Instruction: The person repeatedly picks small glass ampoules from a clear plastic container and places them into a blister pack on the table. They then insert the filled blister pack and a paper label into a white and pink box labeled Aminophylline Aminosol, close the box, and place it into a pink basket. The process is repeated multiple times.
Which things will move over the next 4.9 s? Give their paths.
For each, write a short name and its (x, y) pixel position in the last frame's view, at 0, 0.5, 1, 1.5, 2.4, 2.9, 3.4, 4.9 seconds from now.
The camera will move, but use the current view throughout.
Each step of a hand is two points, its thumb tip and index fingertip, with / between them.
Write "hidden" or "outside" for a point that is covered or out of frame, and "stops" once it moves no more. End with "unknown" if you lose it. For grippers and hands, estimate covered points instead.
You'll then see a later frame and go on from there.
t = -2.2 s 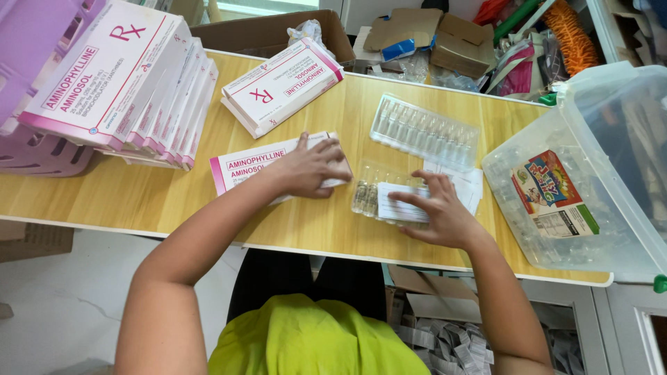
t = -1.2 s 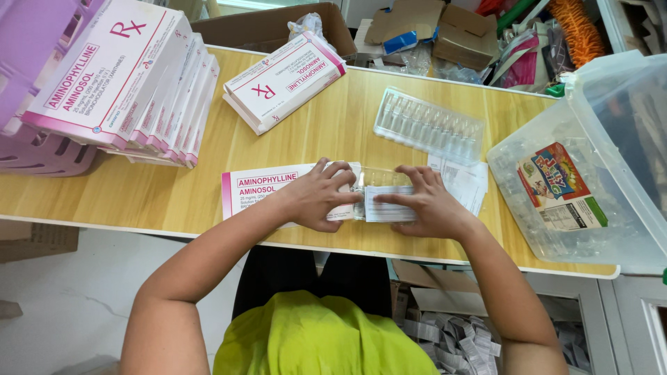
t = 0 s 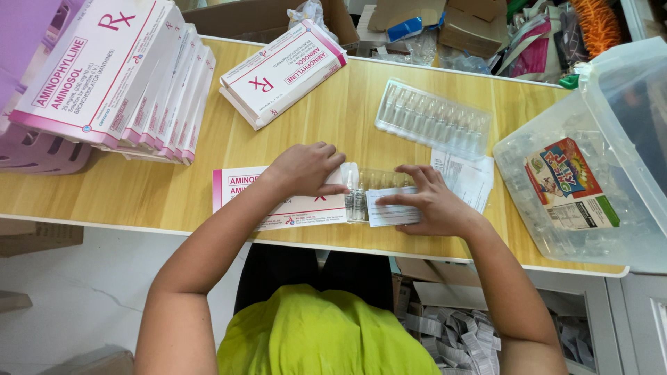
white and pink Aminophylline box: (281, 197) (280, 196) (281, 194) (292, 191) (342, 164) (376, 143) (377, 139) (88, 12)
clear blister tray full of ampoules: (388, 195) (382, 189) (382, 189) (365, 190) hidden hidden hidden hidden
folded paper leaflet: (393, 207) (368, 198) (361, 192) (364, 188) hidden hidden hidden hidden
left hand: (347, 188)/(333, 162) (345, 159)/(341, 159) (349, 160)/(341, 159) (358, 155)/(349, 157) (390, 193)/(374, 110) (412, 175)/(356, 100) (415, 179)/(352, 117) (177, 43)/outside
right hand: (403, 230)/(380, 205) (365, 230)/(349, 196) (355, 235)/(350, 182) (374, 194)/(383, 168) (407, 171)/(411, 161) (408, 164)/(366, 141) (411, 170)/(380, 144) (358, 132)/(373, 98)

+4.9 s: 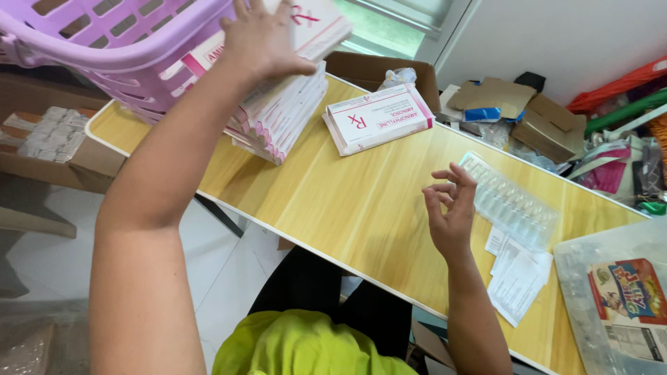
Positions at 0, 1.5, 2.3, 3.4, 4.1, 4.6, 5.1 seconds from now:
white and pink Aminophylline box: (276, 40) (269, 60) stops
pinkish purple plastic basket: (130, 47) (69, 20) (98, 11) outside (245, 38) stops
white and pink Aminophylline box: hidden (96, 36) (159, 49) outside (404, 194) (409, 225) (385, 210)
left hand: (309, 74)/outside (171, 123)/(156, 122) (214, 118)/(213, 132) (241, 118)/(181, 45) (345, 166)/(344, 129) (359, 174)/(365, 147) (341, 160)/(351, 151)
right hand: (428, 190)/(452, 165) (221, 37)/(206, 28) (184, 69)/(175, 67) (345, 31)/(330, 18) (469, 227)/(465, 216) (454, 268)/(432, 235) (408, 281)/(413, 248)

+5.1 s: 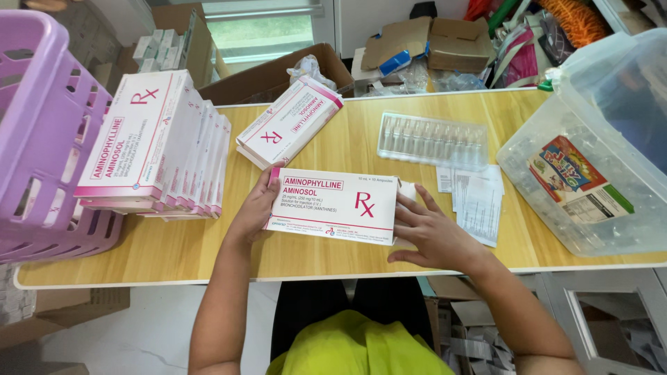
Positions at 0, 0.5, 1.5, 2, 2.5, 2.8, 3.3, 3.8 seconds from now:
white and pink Aminophylline box: (336, 206) (334, 209) (321, 196) stops
clear plastic blister tray: hidden hidden (434, 201) (442, 229) (456, 238) (437, 232) (466, 228) (467, 227)
small glass ampoule: hidden hidden hidden hidden hidden hidden outside (435, 231)
left hand: (279, 179)/(285, 164) (383, 257)/(397, 212) (397, 201)/(393, 164) (467, 204)/(474, 154) (426, 251)/(439, 214) (409, 229)/(415, 209) (418, 217)/(429, 213) (425, 210)/(430, 203)
right hand: (392, 257)/(381, 224) (397, 248)/(399, 237) (476, 214)/(477, 214) outside (591, 153)/(587, 147) (591, 156)/(590, 152) outside (442, 258)/(444, 251)

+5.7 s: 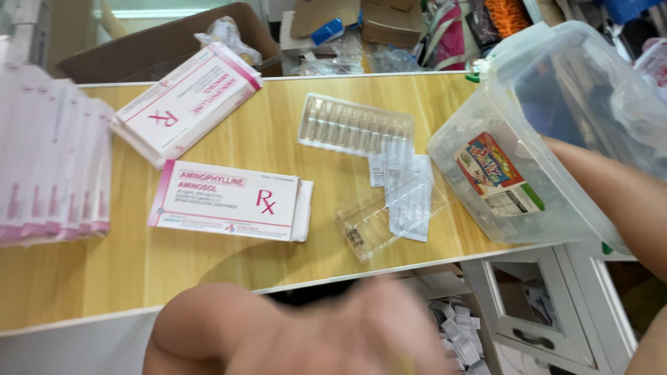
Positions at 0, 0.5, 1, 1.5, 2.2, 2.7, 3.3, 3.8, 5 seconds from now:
clear plastic blister tray: (391, 214) (396, 217) (390, 238) (396, 230) (396, 226) (392, 231) (391, 233) (394, 229) (395, 227)
small glass ampoule: hidden hidden (544, 100) (434, 188) (356, 230) stops
small glass ampoule: hidden hidden hidden hidden hidden hidden (529, 117) (462, 190) (367, 229)
left hand: outside (355, 231)/(357, 193) (346, 228)/(347, 194) (349, 214)/(345, 189) (353, 202)/(339, 192) (356, 210)/(336, 197) (354, 213)/(335, 201) (348, 205)/(344, 194) (349, 208)/(343, 197)
right hand: (478, 156)/(477, 158) (486, 150)/(487, 150) (543, 104)/(540, 101) (445, 203)/(445, 181) (447, 211)/(456, 196) (487, 146)/(480, 148) (531, 120)/(526, 111) (488, 215)/(489, 202) (518, 124)/(504, 104)

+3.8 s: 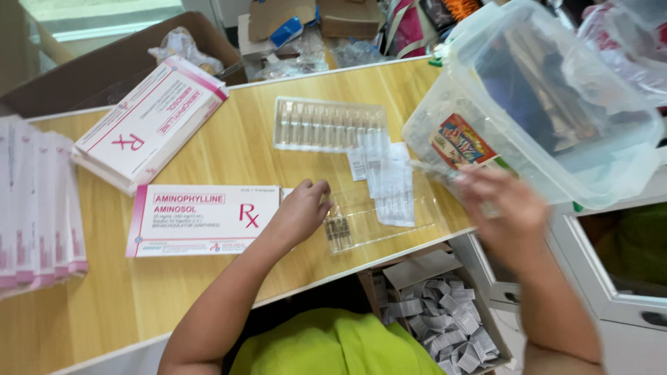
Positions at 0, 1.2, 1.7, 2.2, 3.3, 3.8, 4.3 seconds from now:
small glass ampoule: (438, 172) (340, 198) stops
small glass ampoule: hidden hidden hidden (488, 76) (350, 197) stops
left hand: (331, 202)/(325, 192) (332, 205)/(324, 195) (332, 209)/(324, 200) (333, 206)/(325, 196) (331, 204)/(323, 188) (359, 270)/(377, 220) (356, 263)/(370, 223)
right hand: (465, 192)/(464, 180) (481, 101)/(465, 84) (444, 142)/(440, 135) (494, 58)/(493, 51) (443, 180)/(445, 175) (467, 137)/(458, 131) (453, 130)/(451, 127)

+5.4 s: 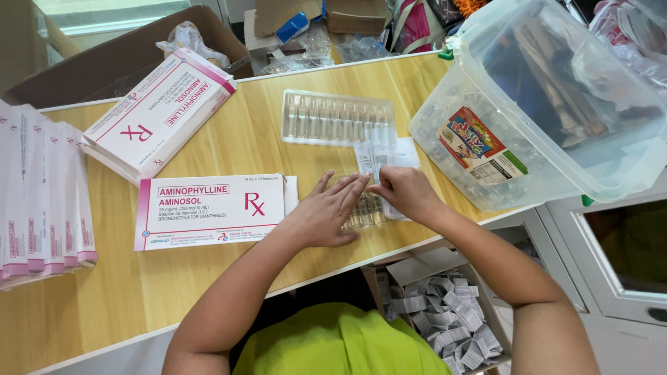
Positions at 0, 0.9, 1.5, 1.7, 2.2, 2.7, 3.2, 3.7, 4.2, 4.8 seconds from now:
clear plastic blister tray: (384, 205) (372, 208) (375, 205) (374, 203) (372, 202) (372, 203) (371, 207) (369, 212) (370, 207) (372, 201)
small glass ampoule: hidden hidden (511, 72) (548, 67) (390, 203) (381, 200) stops
left hand: (357, 237)/(366, 176) (361, 238)/(373, 224) (363, 232)/(373, 221) (363, 230)/(373, 220) (365, 229)/(372, 219) (362, 231)/(371, 220) (367, 242)/(386, 226) (360, 245)/(378, 229) (366, 237)/(376, 224) (367, 231)/(375, 217)
right hand: (369, 188)/(387, 185) (465, 142)/(459, 138) (513, 72)/(506, 71) (563, 71)/(547, 66) (386, 204)/(387, 196) (456, 183)/(457, 182) (481, 136)/(474, 125) (473, 141)/(470, 138) (477, 119)/(474, 120) (576, 55)/(577, 38)

